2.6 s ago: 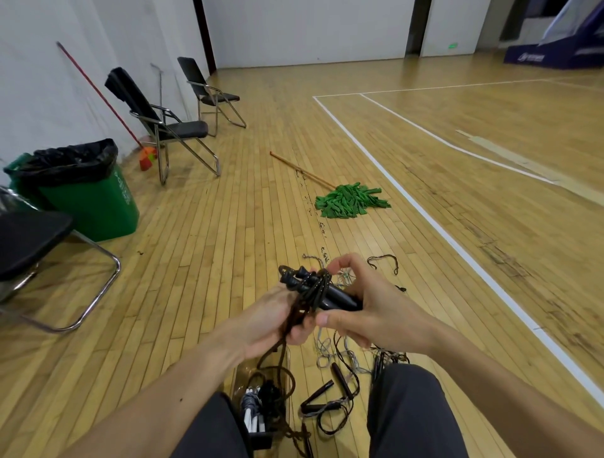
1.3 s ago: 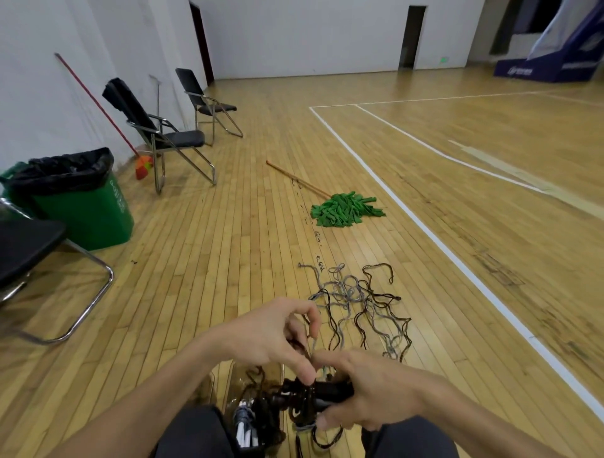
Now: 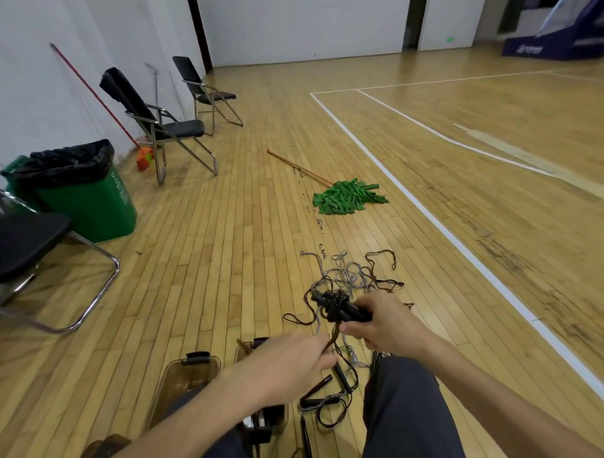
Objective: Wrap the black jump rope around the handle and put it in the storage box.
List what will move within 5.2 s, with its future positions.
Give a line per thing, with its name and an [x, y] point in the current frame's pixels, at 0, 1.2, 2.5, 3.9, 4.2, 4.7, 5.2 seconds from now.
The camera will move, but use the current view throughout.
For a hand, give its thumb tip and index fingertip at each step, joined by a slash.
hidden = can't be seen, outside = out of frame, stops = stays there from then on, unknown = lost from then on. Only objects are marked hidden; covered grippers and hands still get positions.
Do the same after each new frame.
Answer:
black speckled jump rope: [337, 306] [319, 301] [308, 327] [325, 296] [291, 350] [285, 339] [305, 297]
left hand: [342, 352]/[330, 353] [322, 314]/[332, 336] [331, 298]/[326, 308] [323, 303]/[307, 319] [320, 313]/[315, 315] [312, 299]/[302, 330] [310, 315]/[313, 346]
right hand: [339, 328]/[351, 327] [329, 322]/[339, 311] [326, 341]/[334, 346] [328, 309]/[332, 296] [313, 368]/[312, 339] [315, 362]/[325, 335] [319, 319]/[337, 302]

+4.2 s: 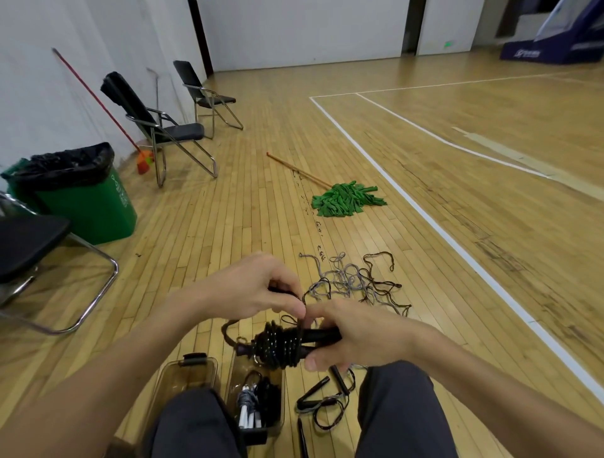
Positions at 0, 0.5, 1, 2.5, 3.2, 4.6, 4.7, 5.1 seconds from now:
black speckled jump rope: [281, 346] [274, 335] [295, 296] [274, 312] [280, 289] [274, 330] [283, 312] [303, 290]
left hand: [310, 309]/[305, 311] [300, 295]/[292, 326] [301, 313]/[304, 343] [282, 318]/[280, 330] [285, 304]/[305, 315] [309, 284]/[306, 320] [308, 295]/[327, 314] [301, 306]/[321, 311]
right hand: [303, 363]/[302, 336] [303, 357]/[313, 330] [310, 315]/[328, 299] [294, 343]/[299, 344] [297, 311]/[303, 311] [299, 354]/[301, 358] [302, 337]/[303, 344] [315, 312]/[321, 318]

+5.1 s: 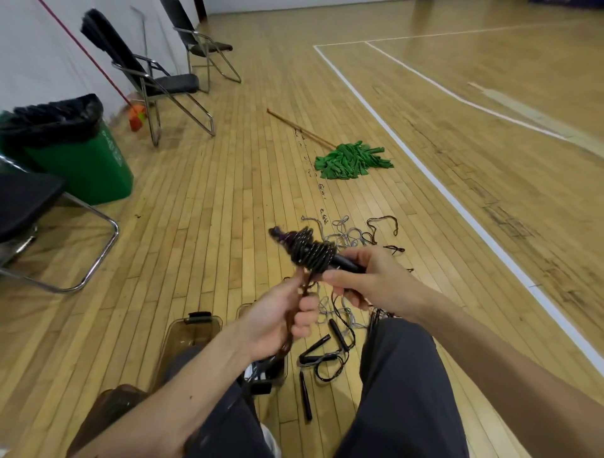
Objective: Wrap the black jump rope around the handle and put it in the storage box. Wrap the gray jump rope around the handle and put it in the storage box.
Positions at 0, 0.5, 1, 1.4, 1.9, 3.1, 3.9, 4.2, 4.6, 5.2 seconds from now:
black speckled jump rope: [313, 252] [333, 278] [300, 341] [294, 294] [313, 266] [181, 366] [194, 364] stops
gray jump rope with black handles: [315, 347] [315, 347] [315, 347] [315, 347] [315, 347] [315, 347] [315, 347] [315, 347] [307, 312] [307, 292]
plain black jump rope: [336, 346] [336, 346] [336, 346] [336, 346] [336, 346] [336, 346] [336, 346] [336, 346] [336, 346] [313, 293]
left hand: [309, 269]/[330, 275] [327, 308]/[329, 302] [331, 309]/[313, 277] [298, 287]/[297, 285] [297, 287]/[312, 287] [188, 356]/[174, 376] [251, 312]/[249, 317] [304, 331]/[304, 332] [309, 358]/[309, 343] [317, 328]/[316, 333]
right hand: [325, 275]/[331, 282] [341, 294]/[350, 297] [320, 351]/[331, 349] [317, 322]/[319, 322] [319, 288]/[322, 290] [184, 374]/[188, 352] [269, 320]/[264, 320] [334, 345]/[329, 349] [329, 354]/[326, 356] [325, 330]/[328, 327]

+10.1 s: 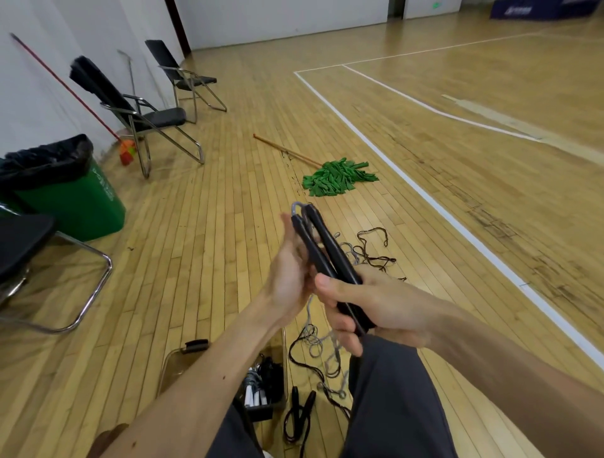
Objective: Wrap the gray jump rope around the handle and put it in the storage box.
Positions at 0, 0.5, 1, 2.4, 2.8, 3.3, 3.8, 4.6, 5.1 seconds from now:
gray jump rope with black handles: [330, 264] [345, 264] [332, 332] [351, 264] [331, 307] [301, 343] [306, 315] [350, 312] [337, 329]
left hand: [299, 214]/[336, 256] [337, 285]/[333, 292] [314, 325]/[320, 314] [342, 311]/[325, 339] [323, 302]/[299, 309] [328, 307]/[314, 317] [313, 294]/[300, 306] [323, 344]/[330, 353] [322, 354]/[318, 354]
right hand: [311, 284]/[339, 311] [339, 290]/[357, 296] [327, 351]/[354, 351] [350, 262]/[369, 296] [323, 312]/[355, 337] [296, 350]/[338, 363] [306, 350]/[332, 349] [337, 338]/[352, 353] [327, 351]/[339, 361]

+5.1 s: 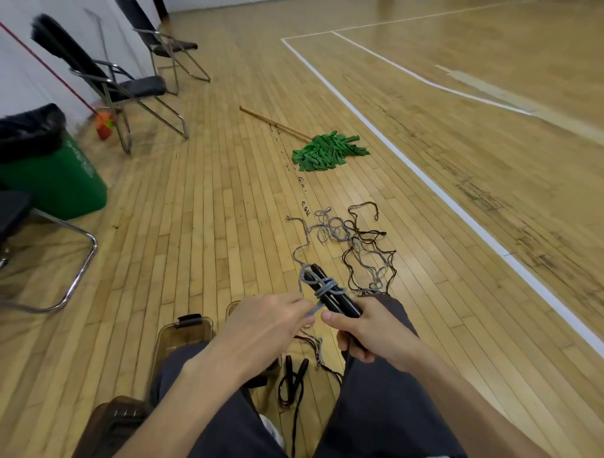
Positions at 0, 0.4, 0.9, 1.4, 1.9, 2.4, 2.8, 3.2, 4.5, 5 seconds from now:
gray jump rope with black handles: [330, 292] [325, 334] [316, 332] [343, 261] [359, 251] [342, 257] [321, 273] [291, 353] [308, 291] [300, 330]
left hand: [316, 316]/[312, 317] [337, 315]/[324, 307] [332, 301]/[335, 298] [331, 244]/[341, 259] [343, 269]/[353, 274] [332, 287]/[318, 295] [303, 303]/[290, 309] [314, 316]/[310, 322] [306, 325]/[302, 336] [311, 310]/[299, 309]
right hand: [321, 314]/[333, 323] [317, 356]/[337, 362] [331, 373]/[354, 367] [349, 295]/[367, 297] [354, 270]/[347, 277] [336, 277]/[347, 285] [316, 295]/[328, 301] [306, 380]/[321, 373] [315, 314]/[318, 311] [320, 349]/[328, 349]

